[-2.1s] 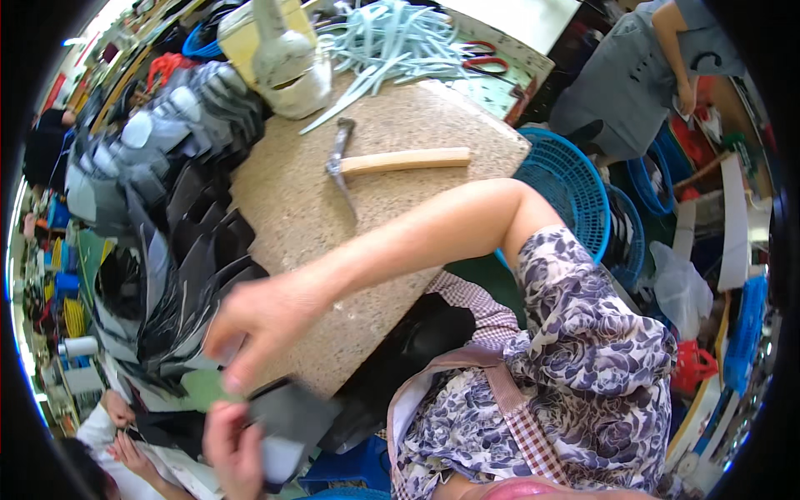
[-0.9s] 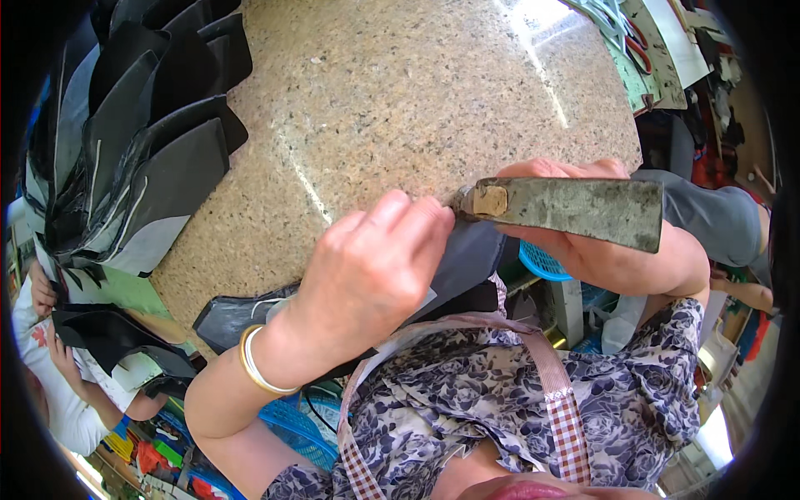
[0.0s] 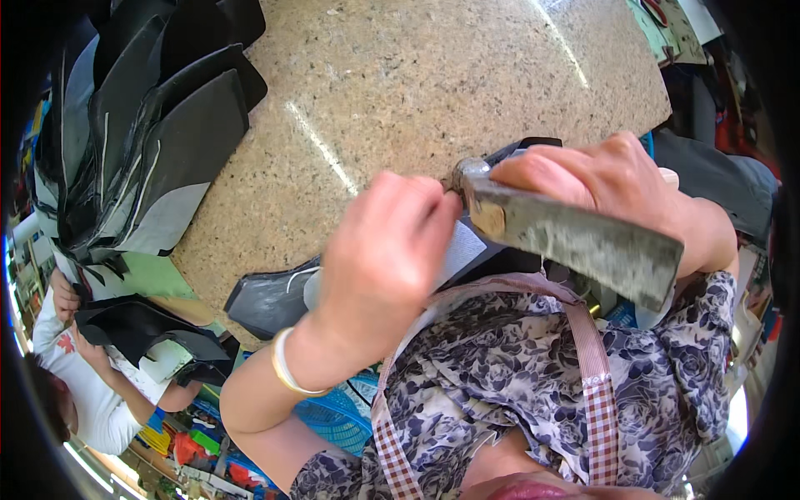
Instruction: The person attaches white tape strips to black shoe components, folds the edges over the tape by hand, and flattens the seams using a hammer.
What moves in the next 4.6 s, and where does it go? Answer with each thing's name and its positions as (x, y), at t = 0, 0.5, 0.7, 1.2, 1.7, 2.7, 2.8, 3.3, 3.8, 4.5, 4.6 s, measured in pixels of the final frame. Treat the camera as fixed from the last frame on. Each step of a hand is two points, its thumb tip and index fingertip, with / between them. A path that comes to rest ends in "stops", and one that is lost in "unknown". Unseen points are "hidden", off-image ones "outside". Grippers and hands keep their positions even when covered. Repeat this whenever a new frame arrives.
hammer with wooden handle: (550, 229) (529, 260) (537, 221) (527, 225) (561, 190) (513, 231) (488, 261) (471, 263) outside outside outside
black shoe component with grey patch: (458, 250) (432, 270) (429, 246) (418, 255) (461, 235) (458, 159) (441, 188) (465, 167) (421, 213) (464, 220) (464, 220)
white tape strip: hidden hidden hidden hidden hidden hidden hidden hidden outside outside (367, 183)
left hand: (430, 235)/(438, 207) (403, 250)/(414, 218) (392, 246)/(403, 209) (381, 250)/(386, 222) (408, 244)/(414, 227) (367, 262)/(373, 237) (359, 269)/(355, 247) (382, 294)/(376, 273) (361, 285)/(402, 248) (480, 241)/(404, 111) (409, 244)/(389, 124)
right hand: (548, 214)/(506, 166) (514, 244)/(482, 191) (515, 234)/(481, 173) (500, 241)/(468, 200) (495, 226)/(460, 182) (477, 242)/(446, 204) (463, 264)/(441, 228) (454, 260)/(417, 243) outside outside (450, 173)/(425, 145)

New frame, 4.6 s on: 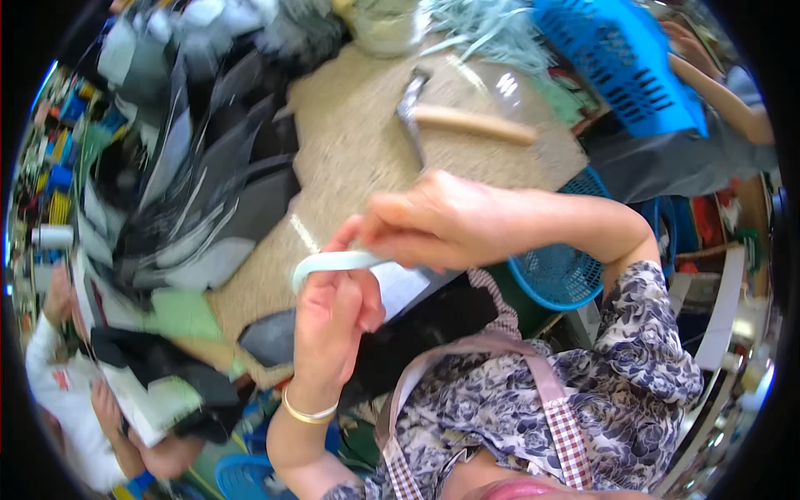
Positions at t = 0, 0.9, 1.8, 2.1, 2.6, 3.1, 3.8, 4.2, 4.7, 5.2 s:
black shoe component with grey patch: (394, 287) (375, 304) (339, 330) (330, 335) (340, 310) (344, 300) (366, 310) (374, 306) (366, 296) (338, 321)
white tape strip: (335, 260) (368, 279) (346, 298) (337, 304) (322, 292) (364, 280) hidden hidden hidden (308, 320)
left hand: (361, 298)/(353, 230) (320, 325)/(353, 291) (314, 331)/(285, 311) (294, 337)/(281, 326) (349, 350)/(340, 327) (330, 275)/(301, 242) (374, 335)/(384, 300) (400, 331)/(392, 330) (378, 351)/(375, 330) (298, 349)/(207, 301)
right hand: (385, 255)/(371, 240) (436, 258)/(428, 246) (401, 329)/(372, 312) (405, 333)/(373, 317) (402, 315)/(355, 290) (416, 327)/(378, 296) (473, 290)/(450, 280) (473, 284)/(452, 274) (461, 294)/(436, 236) (369, 313)/(346, 298)

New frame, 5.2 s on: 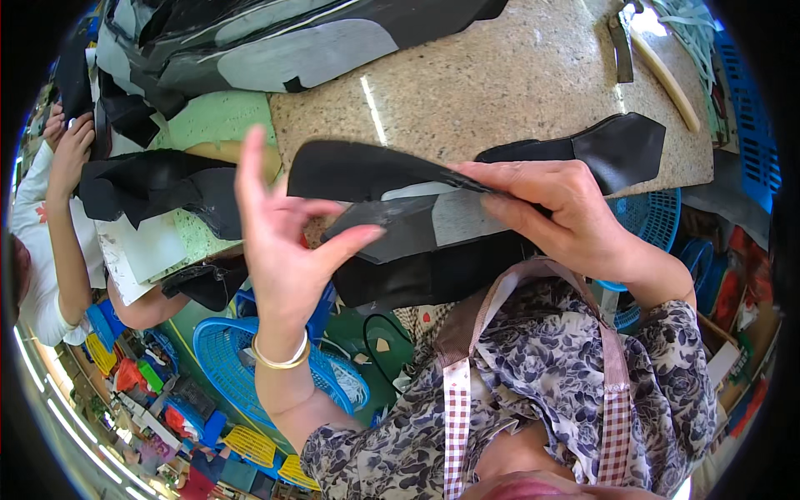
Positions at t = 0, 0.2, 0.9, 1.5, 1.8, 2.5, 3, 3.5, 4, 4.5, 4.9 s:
black shoe component with grey patch: (469, 206) (466, 214) (483, 209) (491, 196) (480, 193) (468, 179) (467, 175) (468, 166) (463, 272) stops
black shoe component with grey patch: (312, 47) (312, 47) (312, 47) (312, 47) (312, 47) (312, 47) (312, 47) (312, 47) (312, 47) (252, 72) (231, 273)
left hand: (376, 224)/(262, 126) (373, 187)/(321, 106) (406, 255)/(427, 213) (487, 268)/(502, 235) (461, 265)/(481, 228) (456, 247)/(468, 224) (479, 242)/(488, 202) (472, 237)/(478, 219) (425, 181)/(441, 149) (336, 37)/(322, 18) (204, 263)/(200, 175)
right hand: (491, 209)/(465, 179) (491, 223)/(457, 191) (535, 240)/(515, 208) (543, 245)/(524, 217) (594, 220)/(593, 180) (507, 218)/(509, 205) (505, 216)/(503, 207) (512, 218)/(505, 207) (519, 221)/(506, 211) outside outside

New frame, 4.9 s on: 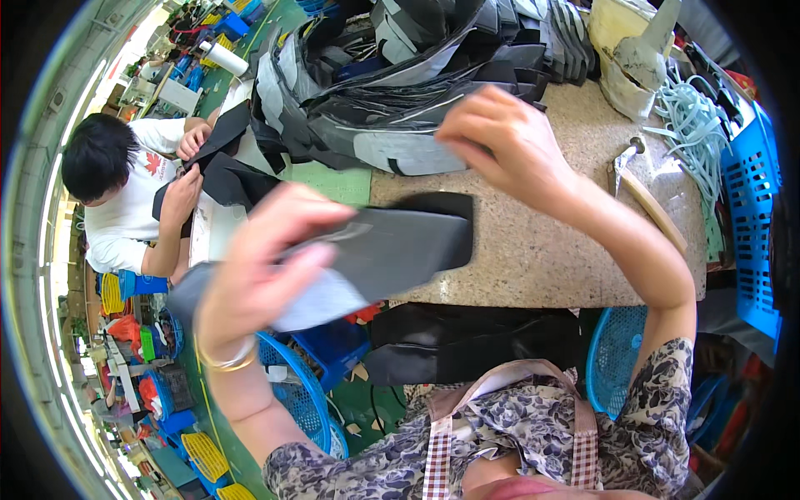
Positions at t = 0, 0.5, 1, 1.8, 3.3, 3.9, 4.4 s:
hammer with wooden handle: (638, 190) (614, 178) (626, 255) (590, 298) (548, 310) (578, 284) (549, 323)
black shoe component with grey patch: (338, 269) (505, 297) (523, 303) (521, 311) (477, 312) (517, 300) (541, 276)
left hand: (324, 258)/(342, 216) (534, 284)/(550, 262) (528, 291)/(555, 269) (520, 295)/(529, 283) (451, 303)/(468, 288) (482, 289)/(493, 277) (462, 300)/(478, 279)
right hand: (449, 147)/(446, 132) (616, 193)/(612, 157) (594, 285)/(596, 250) (568, 313)/(565, 278) (528, 317)/(523, 275) (545, 303)/(540, 275) (529, 316)/(524, 285)

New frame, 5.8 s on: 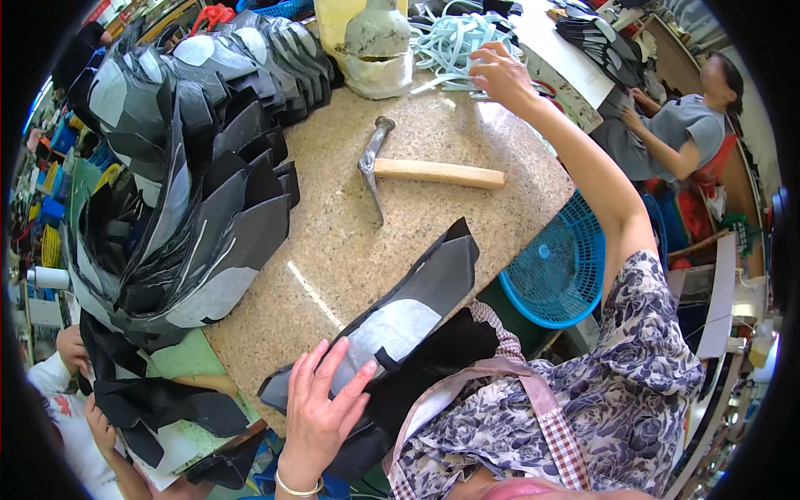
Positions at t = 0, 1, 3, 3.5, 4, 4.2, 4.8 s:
black shoe component with grey patch: (390, 327) (374, 358) (353, 347) (361, 342) (378, 341) (375, 346) (365, 363)
white tape strip: (452, 80) (361, 330) (341, 331) (367, 324) hidden hidden hidden
left hand: (359, 400)/(373, 365) (336, 366)/(330, 349) (333, 386)/(313, 360) (332, 312)/(305, 289) (383, 369)/(381, 335) (388, 370)/(389, 333) (434, 325)/(427, 311)
right hand: (477, 75)/(467, 68) (402, 299)/(395, 293) (398, 319)/(339, 312) (408, 356)/(381, 339) (454, 309)/(442, 296) (472, 308)/(451, 304) (455, 312)/(426, 271)

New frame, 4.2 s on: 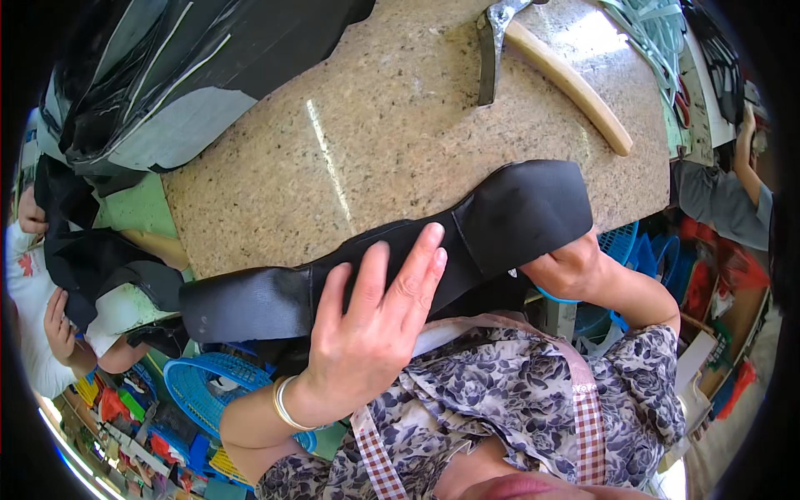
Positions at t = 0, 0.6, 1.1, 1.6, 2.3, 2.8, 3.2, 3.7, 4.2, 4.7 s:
hammer with wooden handle: (544, 60) (544, 60) (544, 60) (544, 60) (544, 60) (544, 60) (544, 60) (544, 60) (544, 60) (501, 32)
black shoe component with grey patch: (394, 250) (375, 272) (354, 281) (353, 287) (390, 275) (387, 267) (386, 279) (386, 323) stops
black shoe component with grey patch: (194, 115) (194, 115) (194, 115) (194, 115) (194, 115) (194, 115) (194, 115) (148, 139) (104, 433) (417, 268)
left hand: (403, 293)/(426, 247) (481, 260)/(482, 241) (301, 299)/(252, 282) (264, 285)/(272, 253) (344, 316)/(350, 284) (375, 333)/(393, 299) (401, 339)/(416, 315) (245, 95)/(221, 45) unknown
right hand: (522, 257)/(507, 242) (517, 262)/(519, 197) (379, 285)/(336, 244) (386, 313)/(337, 285) (460, 295)/(433, 268) (467, 307)/(435, 278) (483, 311)/(453, 289) (337, 62)/(287, 39) (248, 20)/(215, 0) (500, 48)/(488, 0)

